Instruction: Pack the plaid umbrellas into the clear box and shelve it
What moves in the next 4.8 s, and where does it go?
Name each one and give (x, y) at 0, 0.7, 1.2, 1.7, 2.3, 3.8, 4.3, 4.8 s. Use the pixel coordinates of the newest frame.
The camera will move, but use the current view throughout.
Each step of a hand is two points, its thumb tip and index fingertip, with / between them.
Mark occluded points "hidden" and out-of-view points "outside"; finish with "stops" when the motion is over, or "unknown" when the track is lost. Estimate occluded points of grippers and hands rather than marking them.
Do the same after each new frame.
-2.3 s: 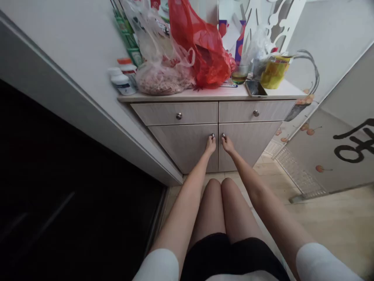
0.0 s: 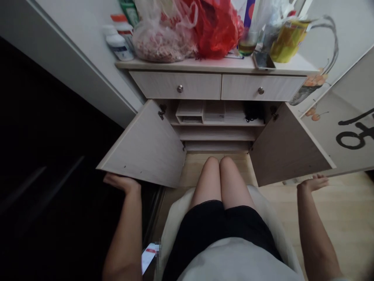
clear plastic box: (214, 112) (214, 112) (216, 112) (223, 146) (220, 175) stops
black plaid folded umbrella: (250, 112) (250, 112) (250, 112) (250, 112) (250, 112) (241, 134) (217, 170) (217, 169)
left hand: (108, 178)/(112, 170) (215, 123)/(216, 117) (215, 117)/(216, 119) (205, 160)/(208, 162) (197, 172)/(196, 163) (198, 172)/(197, 168) stops
right hand: (330, 178)/(313, 164) (245, 171)/(247, 169) (242, 170)/(244, 169) (254, 152)/(256, 150) (239, 166)/(237, 163) (254, 145)/(252, 140) (235, 173)/(226, 167) (235, 170)/(227, 165)

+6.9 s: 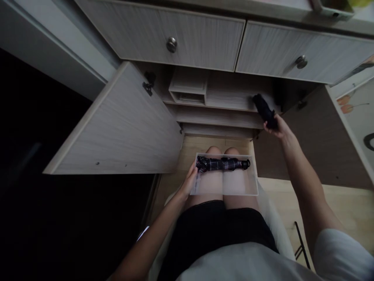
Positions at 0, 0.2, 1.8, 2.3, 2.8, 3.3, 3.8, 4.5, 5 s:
blue-green plaid folded umbrella: (278, 94) (278, 94) (278, 94) (273, 92) (268, 101) (233, 181) (220, 187) stops
left hand: (198, 166)/(198, 159) (198, 166)/(198, 159) (197, 165)/(199, 158) (197, 165)/(198, 159) (197, 165)/(199, 159) (196, 165)/(201, 158) (196, 166)/(200, 158) (176, 115)/(175, 116) unknown

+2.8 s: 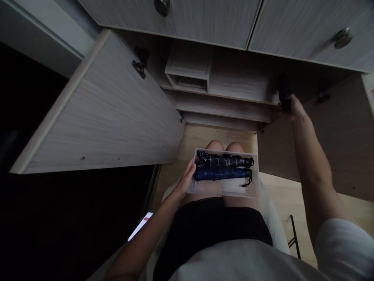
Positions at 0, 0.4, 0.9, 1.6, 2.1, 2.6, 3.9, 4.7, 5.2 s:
clear plastic box: (224, 173) (225, 174) (224, 173) (224, 172) (223, 173) (223, 173) (257, 170) (238, 194) (240, 188)
white plastic drawer case: (189, 67) (189, 67) (189, 67) (189, 67) hidden hidden (205, 119) (206, 130) (206, 131)
black plaid folded umbrella: (223, 160) (223, 160) (223, 160) (223, 160) (223, 160) (223, 160) (267, 162) (232, 181) (232, 177)
navy blue folded umbrella: (221, 173) (221, 173) (221, 173) (221, 173) (221, 173) (221, 173) (260, 175) (239, 201) (241, 195)
blue-green plaid folded umbrella: (285, 92) (235, 187) (220, 186) (220, 184) (220, 184) (220, 184) (250, 179) (243, 211) (246, 203)
left hand: (195, 162)/(199, 154) (195, 162)/(201, 153) (195, 163)/(199, 153) (174, 103)/(173, 105) unknown
right hand: (283, 97)/(276, 102) (264, 192)/(251, 180) (243, 189)/(235, 180) (251, 169)/(245, 166) (250, 169)/(245, 163) (251, 171)/(245, 164) (279, 195)/(279, 180) (269, 179)/(261, 171) unknown

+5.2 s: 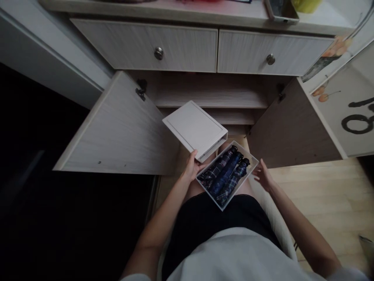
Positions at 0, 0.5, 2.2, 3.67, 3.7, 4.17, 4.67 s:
clear plastic box: (232, 178) (233, 173) (242, 190) hidden hidden hidden hidden
white plastic drawer case: (195, 130) (194, 137) (202, 149) (214, 159) (215, 160) (223, 175) (221, 173)
black plaid folded umbrella: (223, 168) (222, 165) (250, 178) hidden hidden hidden hidden
navy blue folded umbrella: (230, 177) (231, 173) (244, 188) hidden hidden hidden hidden
blue-green plaid folded umbrella: (238, 186) (240, 180) (237, 201) hidden hidden hidden hidden
left hand: (197, 149)/(200, 149) (199, 155)/(201, 154) (210, 174)/(206, 168) (230, 185)/(221, 177) (230, 186)/(224, 179) (184, 167)/(183, 168) (197, 175)/(198, 172)

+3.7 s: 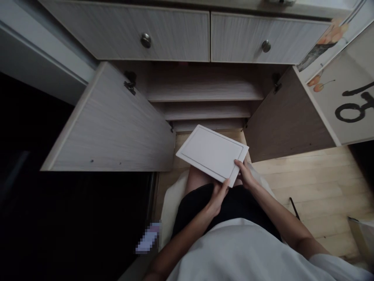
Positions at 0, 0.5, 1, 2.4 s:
white plastic drawer case: (212, 154) (221, 168) (219, 166) (208, 87)
left hand: (228, 179)/(222, 172) (181, 162)/(180, 163) (195, 169)/(196, 166) (191, 87)/(183, 84)

